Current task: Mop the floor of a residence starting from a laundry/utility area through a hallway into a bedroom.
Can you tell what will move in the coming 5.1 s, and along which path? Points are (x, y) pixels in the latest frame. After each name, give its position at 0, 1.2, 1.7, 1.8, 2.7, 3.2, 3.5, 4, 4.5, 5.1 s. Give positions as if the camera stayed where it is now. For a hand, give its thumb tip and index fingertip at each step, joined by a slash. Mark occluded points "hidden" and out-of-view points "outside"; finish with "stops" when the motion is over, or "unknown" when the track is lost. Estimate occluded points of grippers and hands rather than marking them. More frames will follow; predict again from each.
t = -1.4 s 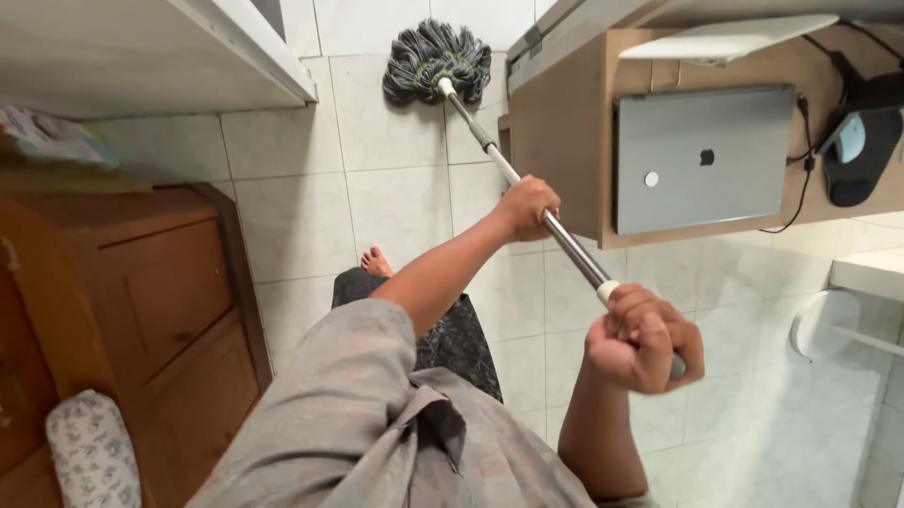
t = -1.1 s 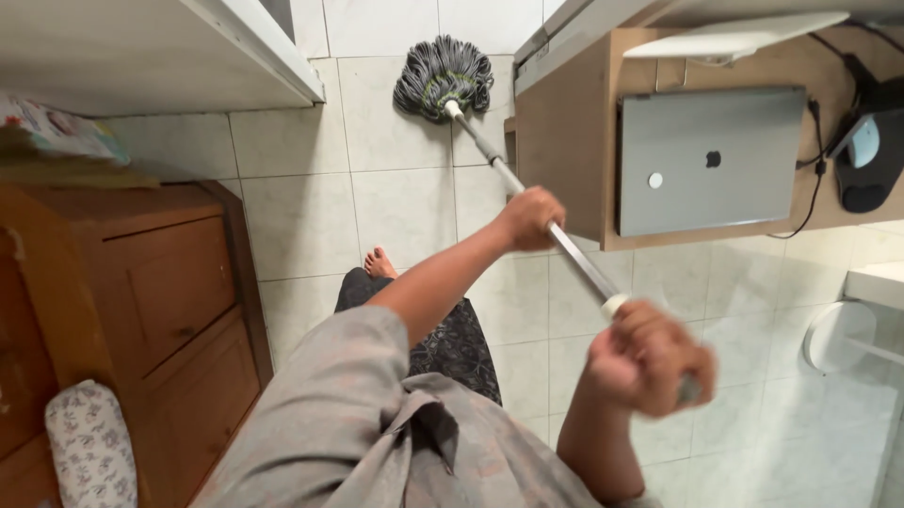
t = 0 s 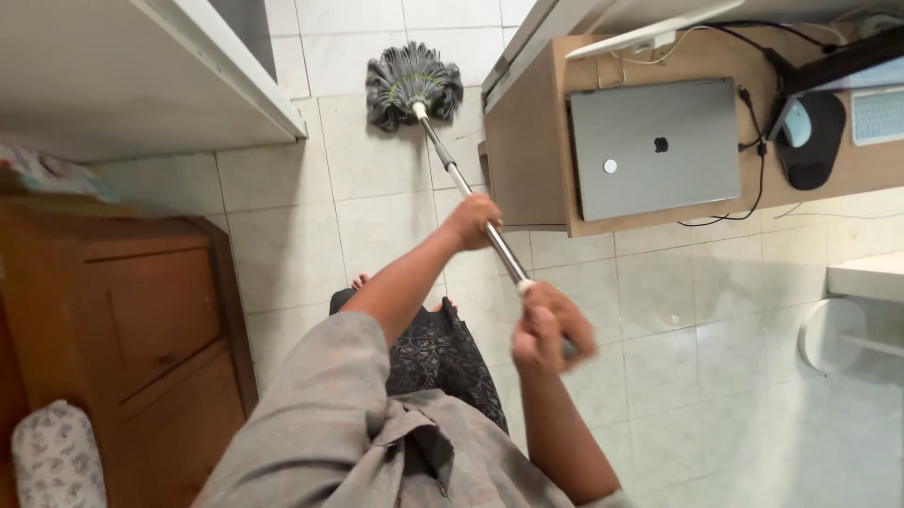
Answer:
grey string mop with metal handle: (459, 179) (478, 158) (469, 166) (462, 135) (450, 152) (343, 166) (248, 203) (401, 236) (541, 271) (344, 346)
left hand: (496, 230)/(488, 230) (511, 223)/(509, 218) (492, 235)/(489, 233) (488, 210)/(484, 208) (516, 201)/(499, 210) (444, 204)/(427, 218) (362, 219)/(351, 239) (463, 251)/(444, 259) (569, 287)/(555, 293) (422, 322)/(414, 336)
right hand: (547, 313)/(552, 329) (580, 292)/(584, 310) (546, 301)/(546, 323) (536, 258)/(530, 271) (528, 257)/(556, 278) (384, 293)/(429, 289) (288, 335)/(330, 314) (544, 333)/(563, 345) (630, 418)/(651, 430) outside

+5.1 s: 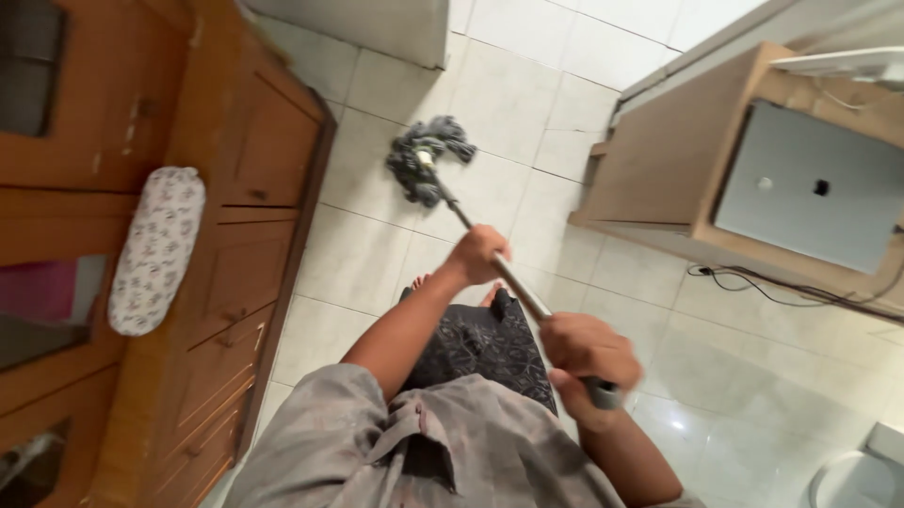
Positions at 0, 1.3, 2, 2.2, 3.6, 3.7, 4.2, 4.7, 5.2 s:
grey string mop with metal handle: (463, 217) (711, 375) (445, 347) (373, 359) (600, 506) outside (386, 480) outside outside
left hand: (508, 251)/(495, 261) (703, 413)/(697, 406) (512, 345)/(500, 360) (453, 335)/(438, 352) (630, 500)/(628, 499) (592, 494)/(588, 491) (422, 433)/(414, 442) outside outside
right hand: (551, 368)/(577, 378) outside outside outside outside outside outside outside outside

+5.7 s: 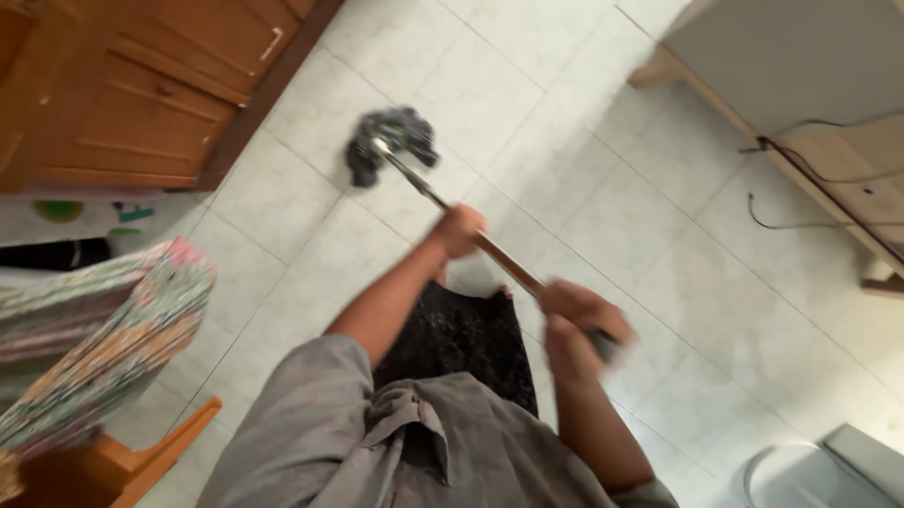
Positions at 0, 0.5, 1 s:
grey string mop with metal handle: (436, 200) (459, 212) (726, 378)
left hand: (479, 239)/(478, 235) (499, 238)/(491, 240) (715, 430)/(710, 423)
right hand: (560, 322)/(576, 335) (584, 345)/(591, 354) outside

